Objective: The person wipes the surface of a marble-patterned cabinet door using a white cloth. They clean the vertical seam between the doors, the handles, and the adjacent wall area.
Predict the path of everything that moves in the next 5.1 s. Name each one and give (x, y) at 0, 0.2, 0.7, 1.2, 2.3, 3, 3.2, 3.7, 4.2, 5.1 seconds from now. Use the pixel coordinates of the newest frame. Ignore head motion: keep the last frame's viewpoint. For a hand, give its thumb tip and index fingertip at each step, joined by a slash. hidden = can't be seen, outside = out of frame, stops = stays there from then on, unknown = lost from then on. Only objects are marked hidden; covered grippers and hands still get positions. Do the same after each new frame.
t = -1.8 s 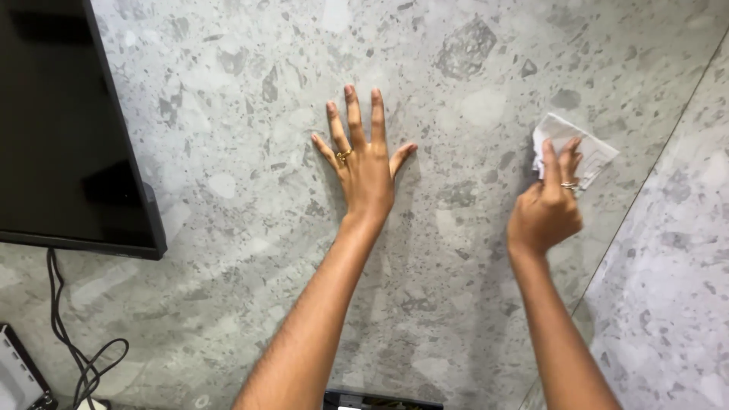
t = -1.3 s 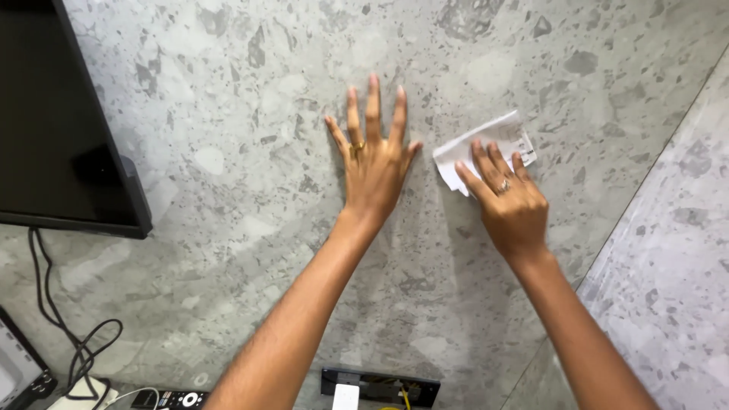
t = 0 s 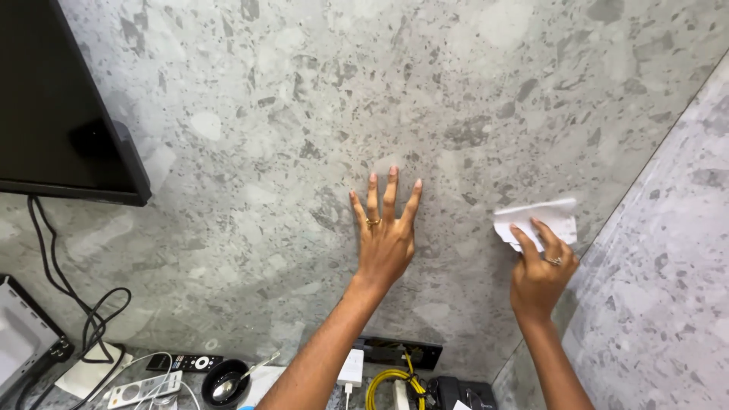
folded white paper: (535, 223) (539, 240) (442, 275) (462, 315) (442, 336) (507, 299) (557, 236) outside outside outside
left hand: (401, 221)/(419, 184) (408, 229)/(422, 194) (410, 249)/(418, 214) (402, 309)/(416, 278) (397, 349)/(416, 316) (406, 304)/(427, 275) (419, 233)/(437, 204) outside outside outside
right hand: (527, 250)/(510, 229) (525, 268)/(516, 242) (439, 302)/(420, 283) (459, 335)/(448, 313) (446, 359)/(440, 337) (491, 317)/(497, 300) (539, 266)/(545, 243) outside outside outside

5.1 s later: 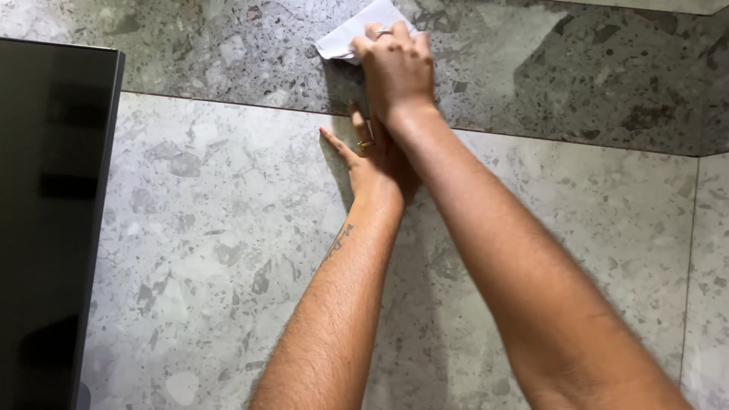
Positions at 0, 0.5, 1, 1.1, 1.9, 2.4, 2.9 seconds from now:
folded white paper: (362, 32) outside (437, 1) (398, 22) (586, 58) (618, 74) (461, 88)
left hand: (422, 167)/(397, 105) (457, 164)/(391, 92) (455, 162)/(390, 89) (454, 164)/(390, 91) stops
right hand: (380, 53)/(365, 49) (576, 11)/(558, 3) (483, 19)/(450, 6) (440, 29)/(411, 26) (614, 92)/(580, 80) (614, 112)/(612, 90) (490, 115)/(464, 100)

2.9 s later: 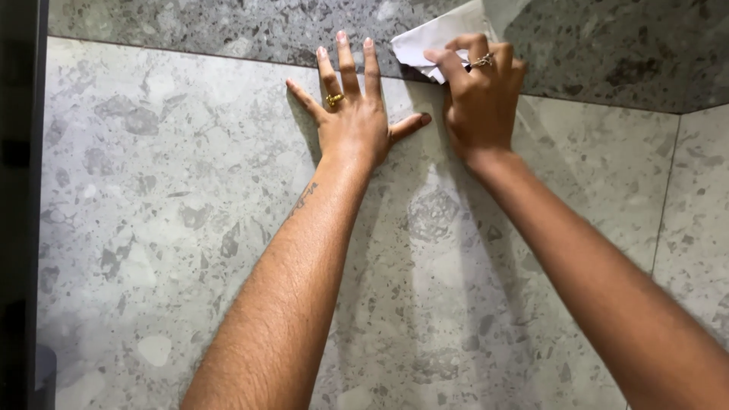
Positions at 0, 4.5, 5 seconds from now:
folded white paper: (441, 41) outside hidden
left hand: (427, 123)/(362, 42) outside/(670, 290) outside
right hand: (470, 71)/(443, 55) outside unknown

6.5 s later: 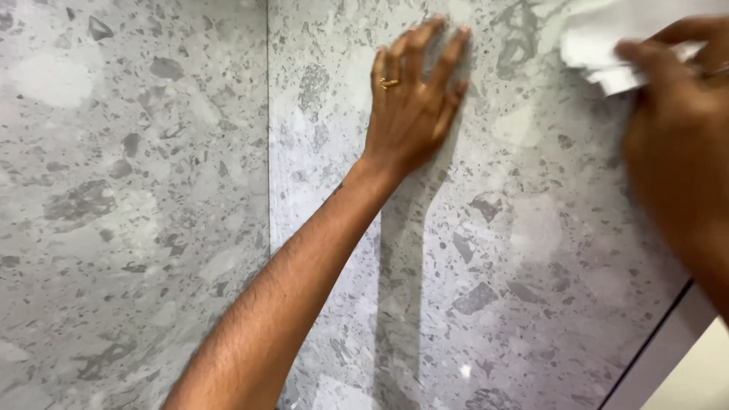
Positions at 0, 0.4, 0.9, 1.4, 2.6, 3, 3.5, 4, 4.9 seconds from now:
folded white paper: (627, 41) (651, 102) (438, 166) (281, 181) (551, 295) (499, 336) (353, 265) (323, 272) (465, 386)
left hand: (459, 80)/(451, 28) (426, 130)/(419, 81) (323, 175)/(302, 146) (256, 228)/(248, 206) (405, 246)/(396, 206) (342, 260)/(327, 226) (300, 224)/(296, 200) (312, 237)/(305, 204) (387, 360)/(394, 330)
right hand: (646, 98)/(631, 80) (620, 160)/(611, 140) (433, 192)/(427, 184) (283, 208)/(281, 206) (514, 346)/(497, 319) (483, 380)/(467, 354) (348, 302)/(335, 290) (317, 319)/(310, 310) outside/(460, 408)

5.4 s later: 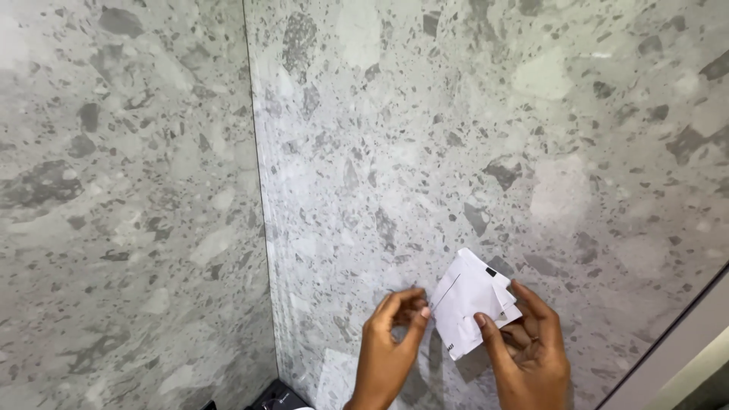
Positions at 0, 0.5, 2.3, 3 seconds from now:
folded white paper: (472, 303) (474, 309) (465, 323) (378, 251)
left hand: (425, 310)/(422, 296) (436, 318)/(417, 291) (423, 318)/(412, 274) (368, 249)/(350, 210)
right hand: (486, 320)/(518, 287) (494, 349)/(472, 333) (446, 364)/(438, 339) (373, 300)/(367, 285)

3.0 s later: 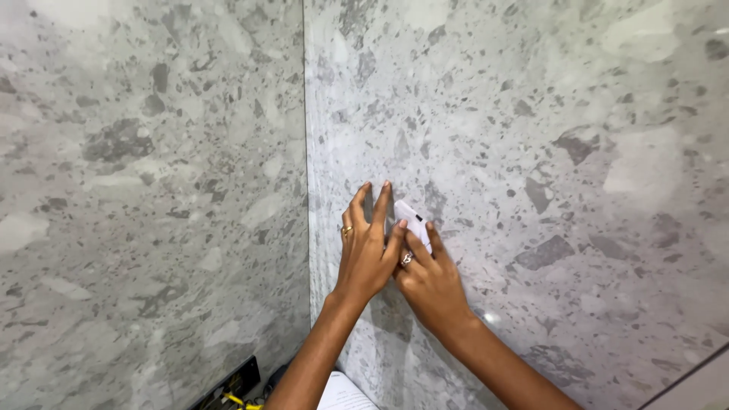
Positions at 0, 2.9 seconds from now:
left hand: (403, 223)/(387, 184) outside
right hand: (404, 273)/(399, 259) outside

